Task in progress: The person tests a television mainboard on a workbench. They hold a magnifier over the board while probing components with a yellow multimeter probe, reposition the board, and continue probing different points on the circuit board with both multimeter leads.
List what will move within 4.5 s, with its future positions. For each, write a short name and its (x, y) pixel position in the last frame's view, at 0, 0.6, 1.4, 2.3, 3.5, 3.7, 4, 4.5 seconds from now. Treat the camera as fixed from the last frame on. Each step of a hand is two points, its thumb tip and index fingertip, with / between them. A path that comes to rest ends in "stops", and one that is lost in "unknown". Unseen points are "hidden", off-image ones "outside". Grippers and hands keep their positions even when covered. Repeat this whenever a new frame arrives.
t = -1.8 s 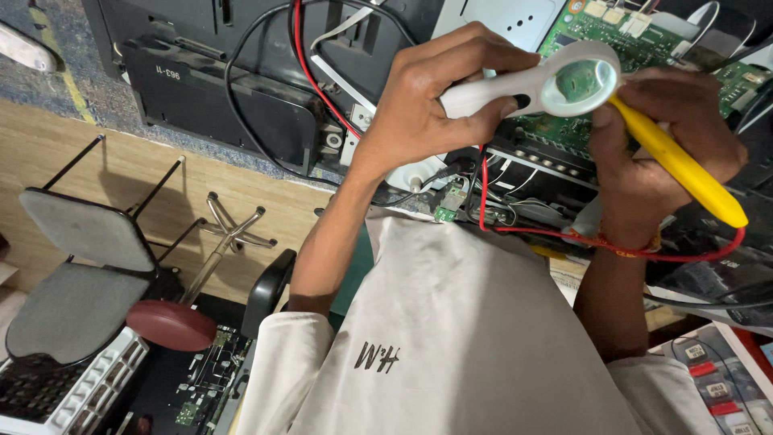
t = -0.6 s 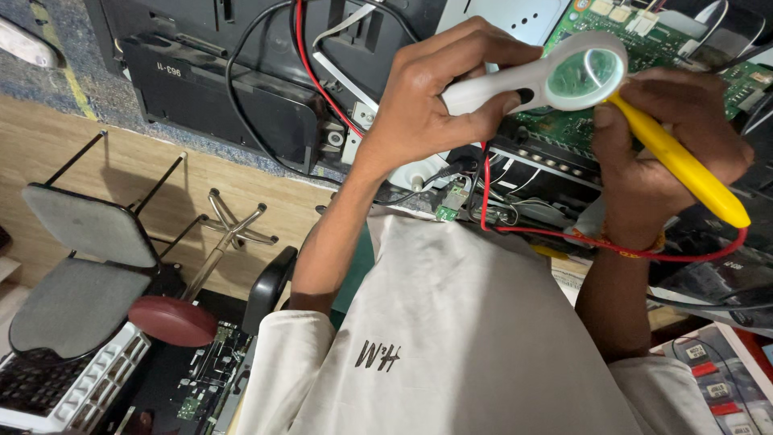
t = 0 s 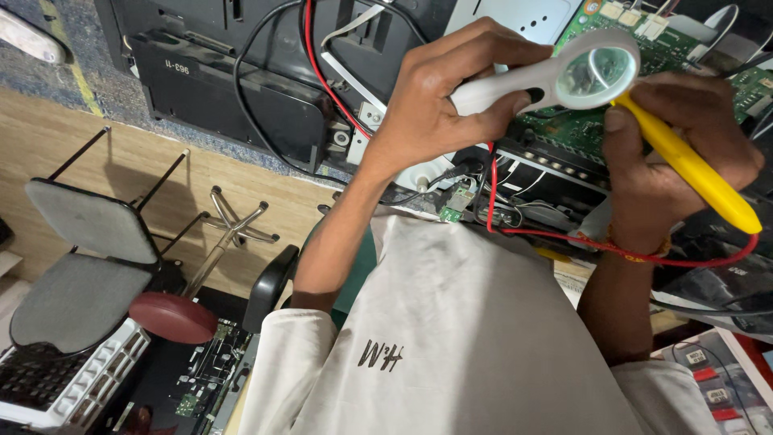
white handheld magnifier: (547, 80) (489, 55) outside (448, 49) (565, 135) (573, 134) (579, 131) (581, 129)
yellow probe with red lead: (688, 164) (637, 142) (635, 83) (614, 132) (680, 193) (690, 195) (696, 193) (696, 194)
left hand: (518, 101)/(542, 52) (470, 58)/(483, 3) (454, 25)/outside (432, 67)/(440, 19) (543, 141)/(567, 112) (545, 144)/(569, 114) (553, 141)/(578, 108) (553, 140)/(580, 108)
right hand: (614, 114)/(635, 97) (572, 83)/(591, 60) (561, 44)/(580, 18) (546, 77)/(565, 64) (621, 145)/(637, 133) (627, 152)/(644, 139) stops

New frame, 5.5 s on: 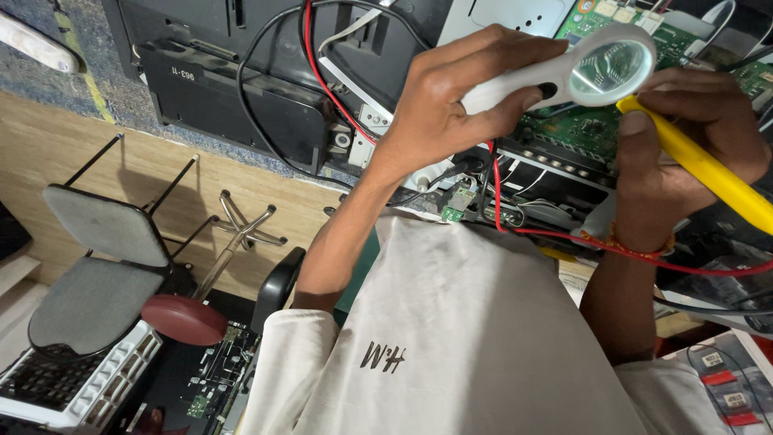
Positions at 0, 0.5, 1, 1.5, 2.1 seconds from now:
white handheld magnifier: (559, 77) (557, 76) (552, 83) (549, 89) (522, 97)
yellow probe with red lead: (703, 168) (699, 168) (687, 164) (666, 167) (621, 164)
left hand: (531, 98)/(558, 45) (528, 95)/(550, 47) (521, 102)/(542, 57) (517, 108)/(538, 63) (502, 111)/(522, 69)
right hand: (619, 118)/(646, 100) (620, 117)/(641, 100) (617, 112)/(640, 97) (610, 117)/(621, 96) (587, 122)/(599, 109)

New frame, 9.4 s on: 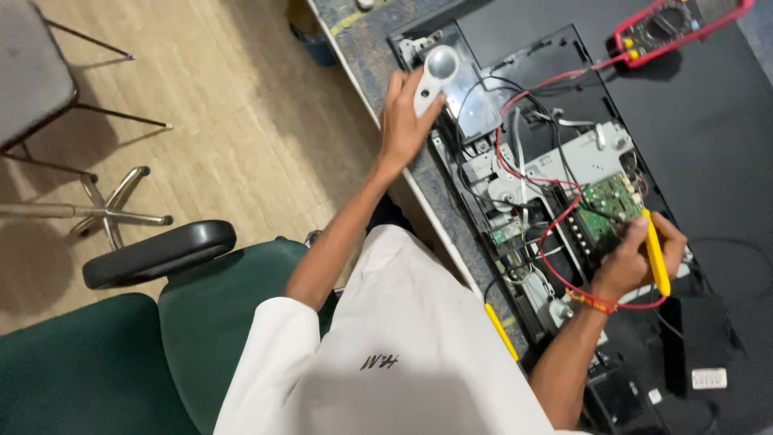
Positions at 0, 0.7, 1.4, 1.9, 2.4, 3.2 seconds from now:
white handheld magnifier: (432, 81) (450, 70) (461, 71) stops
yellow probe with red lead: (655, 251) (647, 262) (645, 263) (641, 262) (643, 264) (641, 272)
yellow probe with black lead: (501, 331) (501, 331) (501, 331) (501, 331) (501, 331) (432, 220)
left hand: (442, 100)/(426, 72) (461, 76)/(447, 42) (498, 267)/(497, 257) (479, 257)/(477, 250) (488, 293)/(471, 285) (346, 159)/(365, 183)
right hand: (644, 221)/(651, 221) (641, 227)/(649, 227) (639, 228)/(647, 229) (635, 227)/(644, 229) (637, 228)/(645, 230) (652, 245)/(661, 243)

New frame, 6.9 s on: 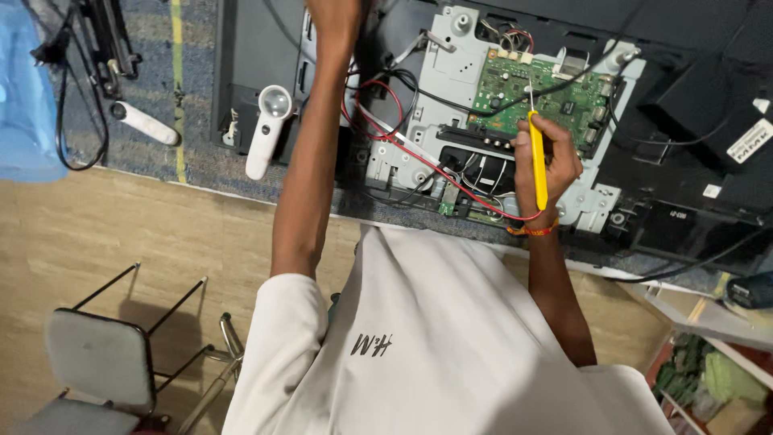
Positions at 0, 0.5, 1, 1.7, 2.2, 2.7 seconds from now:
yellow probe with black lead: hidden (420, 49) (419, 52) (437, 60) (434, 60) (430, 59)
right hand: (526, 133)/(537, 119) (527, 143)/(540, 126) (520, 141)/(533, 124) (512, 140)/(523, 126) stops

